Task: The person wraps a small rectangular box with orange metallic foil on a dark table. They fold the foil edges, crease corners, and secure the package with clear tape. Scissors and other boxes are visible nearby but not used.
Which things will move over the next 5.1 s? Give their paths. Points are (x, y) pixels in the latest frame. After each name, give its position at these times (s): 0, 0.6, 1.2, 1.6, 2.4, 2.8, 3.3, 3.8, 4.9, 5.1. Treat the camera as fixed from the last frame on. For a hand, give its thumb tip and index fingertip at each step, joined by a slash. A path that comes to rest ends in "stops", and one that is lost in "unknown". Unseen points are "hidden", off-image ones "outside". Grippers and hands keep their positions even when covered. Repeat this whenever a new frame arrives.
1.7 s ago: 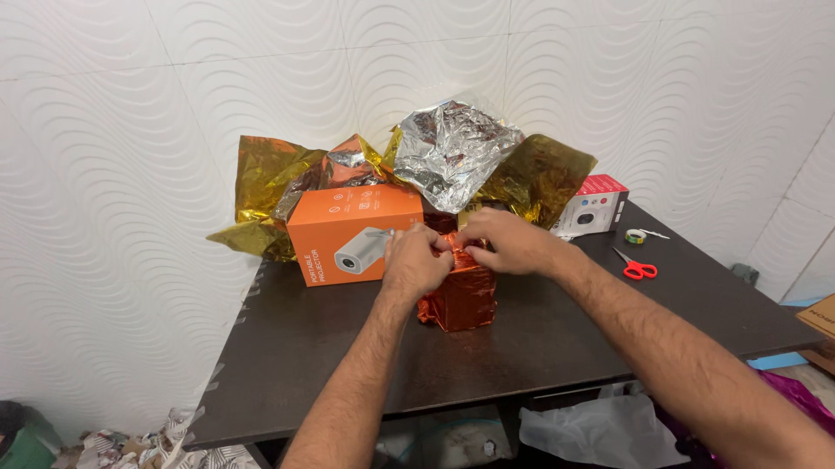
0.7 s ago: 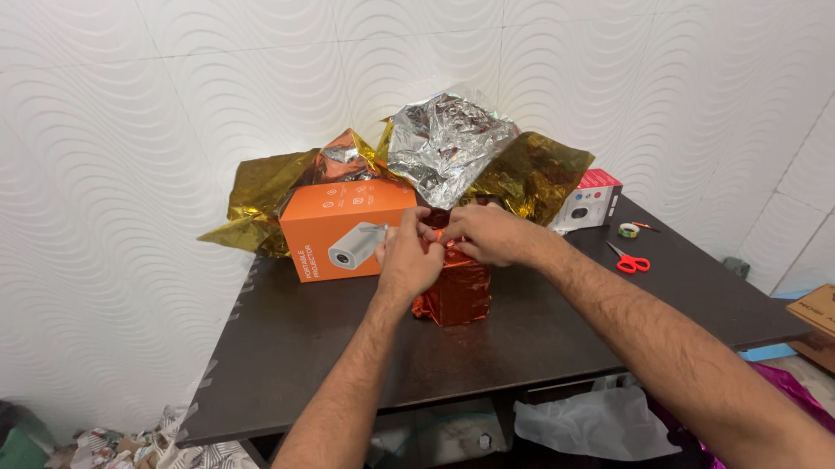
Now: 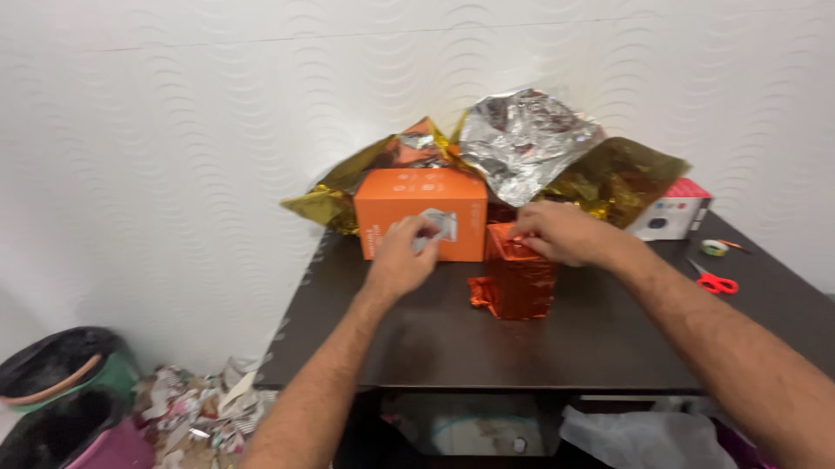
left hand: (431, 241)/(432, 230) (297, 280)/(277, 294) (296, 280)/(292, 286) (350, 215)/(349, 216) (511, 251)/(494, 201) (510, 250)/(503, 197) (511, 250)/(515, 198) (520, 246)/(516, 197) stops
right hand: (526, 245)/(514, 241) (523, 244)/(512, 238) (523, 246)/(511, 242) (527, 247)/(514, 243) (523, 251)/(508, 244) (528, 238)/(518, 195) (535, 236)/(521, 196) (532, 240)/(520, 197) (530, 208)/(530, 207) (529, 208)/(528, 193)

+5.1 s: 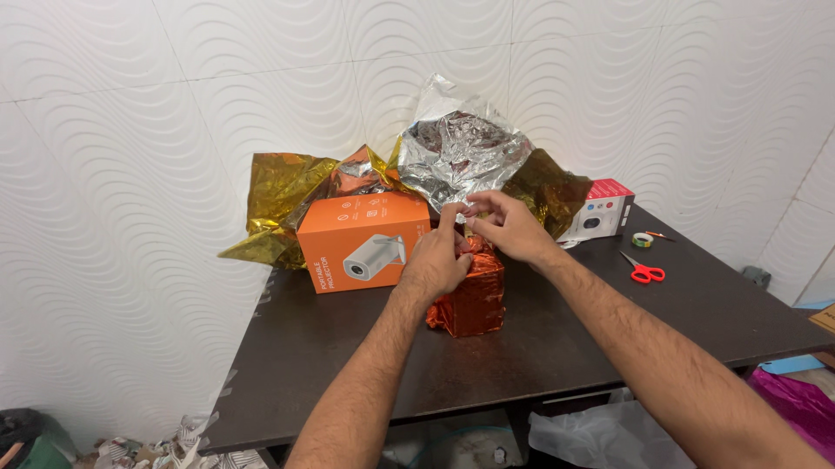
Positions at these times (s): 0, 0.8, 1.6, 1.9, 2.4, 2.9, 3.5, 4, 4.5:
left hand: (467, 259)/(461, 209) (469, 258)/(460, 198) (466, 258)/(458, 201) (468, 258)/(457, 204) (465, 257)/(455, 203) (463, 256)/(455, 202) (464, 258)/(454, 204) (463, 256)/(441, 192) (461, 256)/(440, 193)
right hand: (471, 221)/(469, 207) (482, 245)/(485, 249) (481, 241)/(488, 240) (483, 245)/(483, 244) (482, 250)/(480, 251) (483, 247)/(481, 245) (481, 245)/(475, 243) (481, 248)/(477, 248) (478, 252)/(472, 246)

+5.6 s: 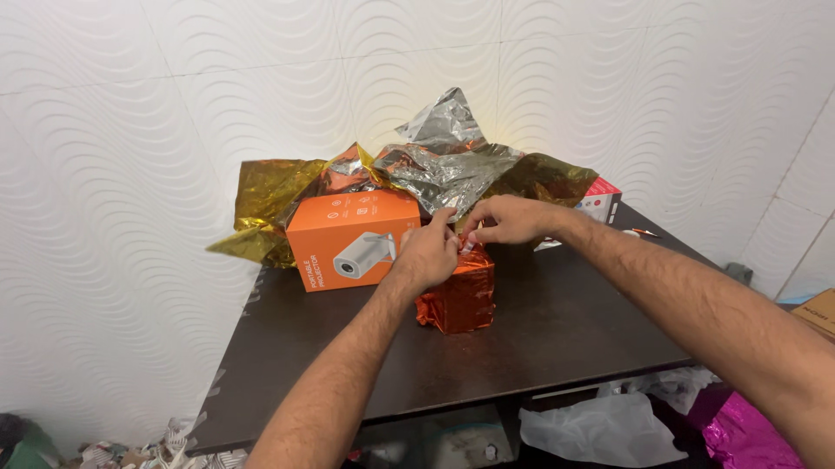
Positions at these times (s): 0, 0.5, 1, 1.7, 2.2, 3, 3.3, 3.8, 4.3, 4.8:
left hand: (455, 242)/(452, 209) (460, 257)/(457, 223) (460, 259)/(457, 224) (459, 260)/(460, 257) (459, 259)/(463, 252) (460, 256)/(459, 255) (460, 256)/(457, 253) (457, 260)/(459, 257) (435, 247)/(441, 230) (446, 255)/(442, 253)
right hand: (476, 241)/(468, 238) (474, 243)/(478, 238) (472, 242)/(476, 239) (470, 241)/(475, 245) (472, 242)/(472, 245) (469, 237)/(477, 243) (468, 236)/(476, 243) (472, 226)/(475, 234) (469, 245)/(460, 227) (467, 282)/(462, 267)

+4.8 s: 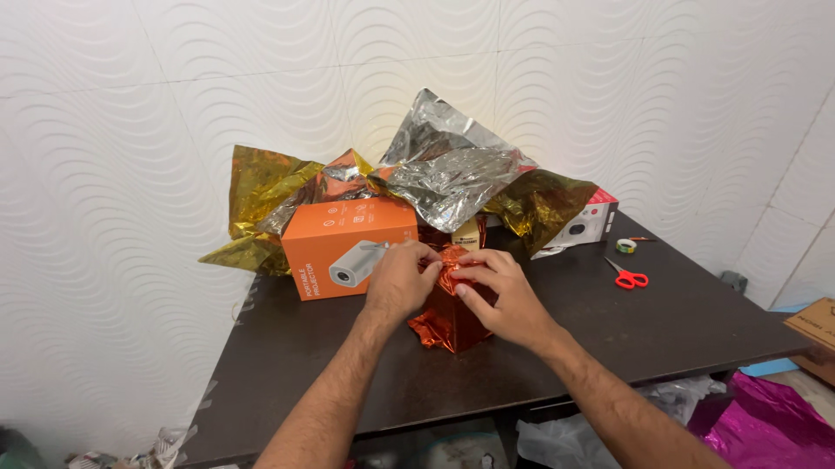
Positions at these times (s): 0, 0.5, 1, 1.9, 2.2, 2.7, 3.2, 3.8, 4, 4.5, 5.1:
left hand: (438, 265)/(434, 263) (435, 269)/(436, 260) (435, 267)/(437, 265) (310, 279)/(307, 273) (245, 329)/(224, 313) (235, 312)/(229, 302) (412, 251)/(404, 195) (450, 254)/(447, 198) (437, 259)/(429, 239) (439, 276)/(436, 264) (438, 274)/(434, 269)
right hand: (460, 293)/(454, 278) (468, 292)/(457, 278) (460, 302)/(456, 277) (446, 289)/(441, 249) (447, 287)/(441, 248) (448, 289)/(443, 252) (467, 240)/(457, 225) (459, 235)/(457, 228) (468, 228)/(465, 229) (458, 262)/(455, 261) (452, 269)/(448, 262)

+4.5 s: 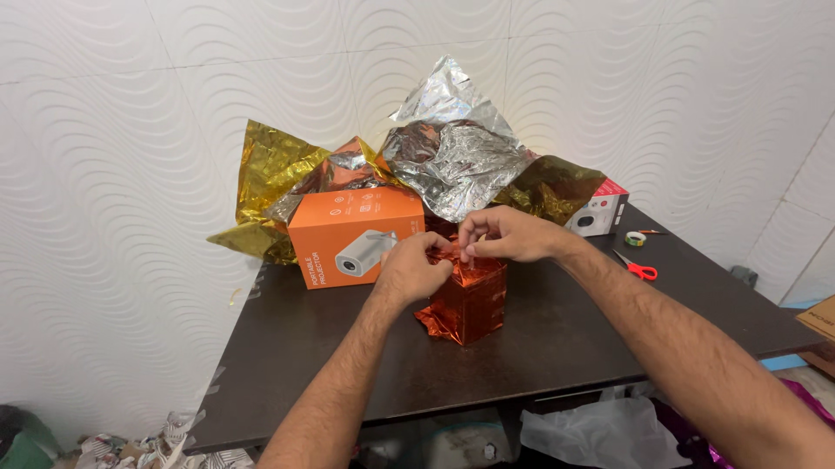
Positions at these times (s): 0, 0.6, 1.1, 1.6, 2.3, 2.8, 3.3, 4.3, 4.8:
right hand: (468, 253)/(465, 252) (463, 259)/(458, 252) (461, 263)/(455, 255) (461, 260)/(458, 253) (460, 256)/(459, 252) (461, 256)/(459, 249) (461, 256)/(459, 251) (461, 260)/(456, 249) (458, 245)/(458, 229)

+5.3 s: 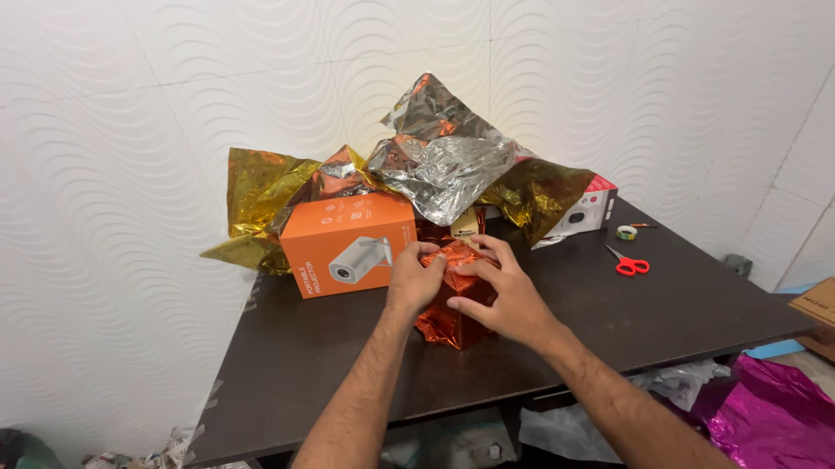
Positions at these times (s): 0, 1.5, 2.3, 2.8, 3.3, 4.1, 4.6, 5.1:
small box wrapped in orange foil: (459, 298) (467, 301) (461, 261) (457, 258) (444, 275) (436, 275) stops
left hand: (442, 255)/(434, 249) (484, 282)/(476, 247) (470, 295)/(429, 236) (448, 288)/(412, 254) (449, 294)/(415, 254) (441, 286)/(420, 257) (442, 285)/(419, 255) (441, 283)/(408, 250)
right hand: (452, 304)/(457, 271) (480, 298)/(480, 239) (504, 271)/(493, 273) (495, 290)/(495, 256) (489, 283)/(477, 270) (492, 275)/(489, 277) (483, 277)/(481, 278) (494, 296)/(497, 291)

